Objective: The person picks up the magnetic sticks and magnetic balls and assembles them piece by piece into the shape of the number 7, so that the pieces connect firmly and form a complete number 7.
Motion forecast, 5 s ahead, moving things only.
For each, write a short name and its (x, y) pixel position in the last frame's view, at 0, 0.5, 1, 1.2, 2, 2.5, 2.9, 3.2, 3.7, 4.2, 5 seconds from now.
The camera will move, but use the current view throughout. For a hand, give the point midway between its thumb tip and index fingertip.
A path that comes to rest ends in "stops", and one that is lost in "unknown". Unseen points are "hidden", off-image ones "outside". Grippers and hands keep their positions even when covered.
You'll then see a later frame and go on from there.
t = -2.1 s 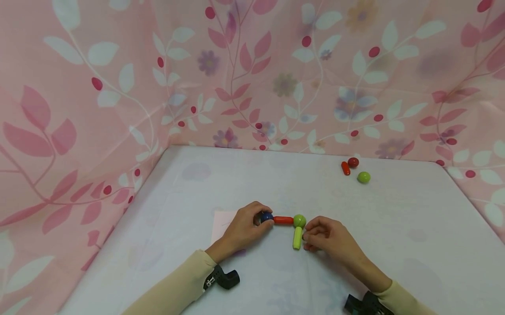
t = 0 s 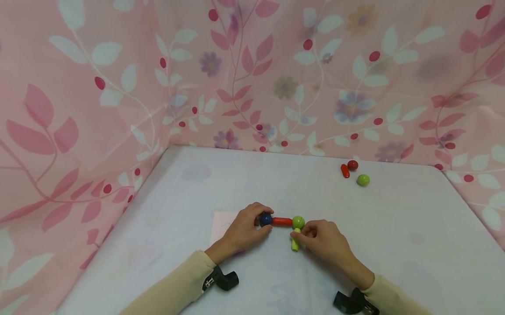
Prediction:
green magnetic ball: (363, 180) (363, 180) (363, 180) (363, 180) (363, 180) (361, 180) (359, 182) (349, 189) (329, 205) (318, 216) (311, 225)
left hand: (271, 221) (272, 221) (272, 221) (272, 221) (272, 221) (271, 221) (271, 221) (271, 220) (271, 218) (282, 230) (286, 233)
right hand: (296, 239) (298, 238) (304, 230) (320, 212) (368, 178) (362, 179) (359, 181) (350, 188) (329, 205) (317, 217) (310, 223)

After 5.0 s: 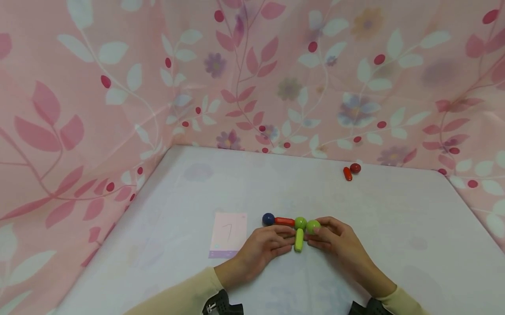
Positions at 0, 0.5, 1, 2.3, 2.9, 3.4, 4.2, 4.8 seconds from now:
yellow-green magnetic stick: (299, 240) (299, 240) (299, 240) (299, 240) (300, 240) (299, 239) (298, 230) (296, 229)
green magnetic ball: (313, 227) (317, 228) (312, 254) (299, 259) (299, 259) (296, 257) (296, 248) (294, 247)
left hand: (287, 235) (284, 231) (284, 232) (285, 233) (266, 217) (268, 221) (267, 221) (265, 217)
right hand: (312, 225) (315, 229) (314, 255) (304, 262) (305, 256) (303, 254) (300, 233) (328, 204)

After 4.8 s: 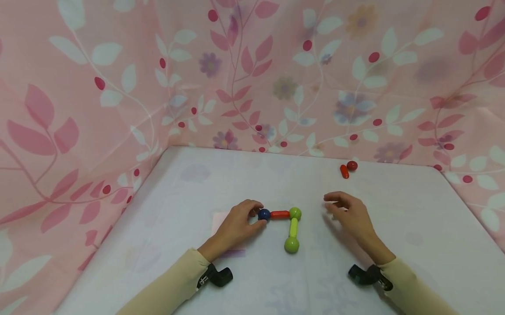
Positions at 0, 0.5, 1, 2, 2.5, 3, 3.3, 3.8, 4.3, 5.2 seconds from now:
red magnetic stick: (344, 171) (344, 171) (344, 171) (344, 171) (344, 171) (344, 171) (344, 171) (344, 171) (344, 171) (325, 177)
red magnetic ball: (352, 165) (352, 165) (352, 166) (341, 171) (319, 167) (299, 183) (297, 187) stops
right hand: (325, 202) (354, 173) (355, 165) (340, 170) (320, 166) (299, 183) (296, 187) (302, 183) (331, 171) (328, 175)

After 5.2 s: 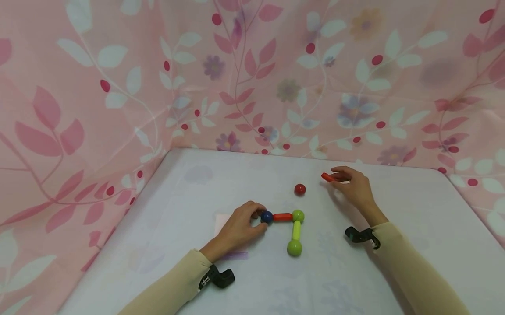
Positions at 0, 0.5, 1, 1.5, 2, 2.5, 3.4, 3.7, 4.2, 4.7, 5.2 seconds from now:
red magnetic stick: (329, 179) (316, 196) (295, 221) (295, 225) (290, 227) (280, 241) (283, 240) (279, 240) (280, 251) stops
left hand: (265, 220) (267, 212) (282, 226) (277, 223) (255, 207) (251, 206) (280, 246) (276, 249) (274, 261) (275, 267) (277, 266)
right hand: (331, 177) (319, 193) (299, 218) (296, 222) (291, 225) (281, 234) (297, 213) (295, 215) (297, 218) (290, 240) (289, 238)

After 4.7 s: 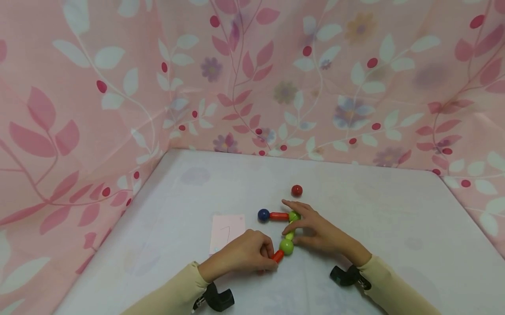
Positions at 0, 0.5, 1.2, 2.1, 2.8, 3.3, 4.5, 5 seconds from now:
left hand: (272, 268) (274, 266) (277, 268) (276, 269) (279, 261) (266, 240) (300, 189) (302, 199)
right hand: (287, 241) (286, 239) (286, 237) (297, 190) (298, 192) (301, 192) (312, 219) (288, 238)

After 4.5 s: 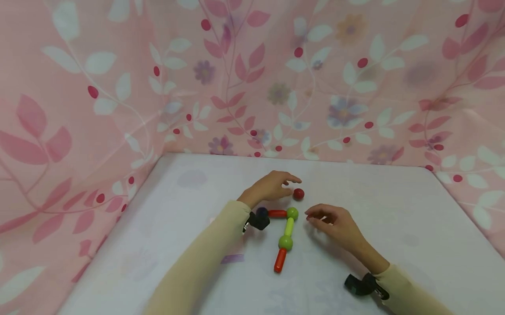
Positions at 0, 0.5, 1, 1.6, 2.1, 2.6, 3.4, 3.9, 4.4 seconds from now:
red magnetic ball: (298, 194) (298, 194) (285, 187) (261, 216) (265, 253) (266, 261) (271, 266) (273, 270) (274, 272)
left hand: (296, 188) (298, 199) (289, 193) (270, 223) (269, 257) (272, 268) (279, 274) (277, 278) (274, 278)
right hand: (308, 219) (285, 239) (281, 240) stops

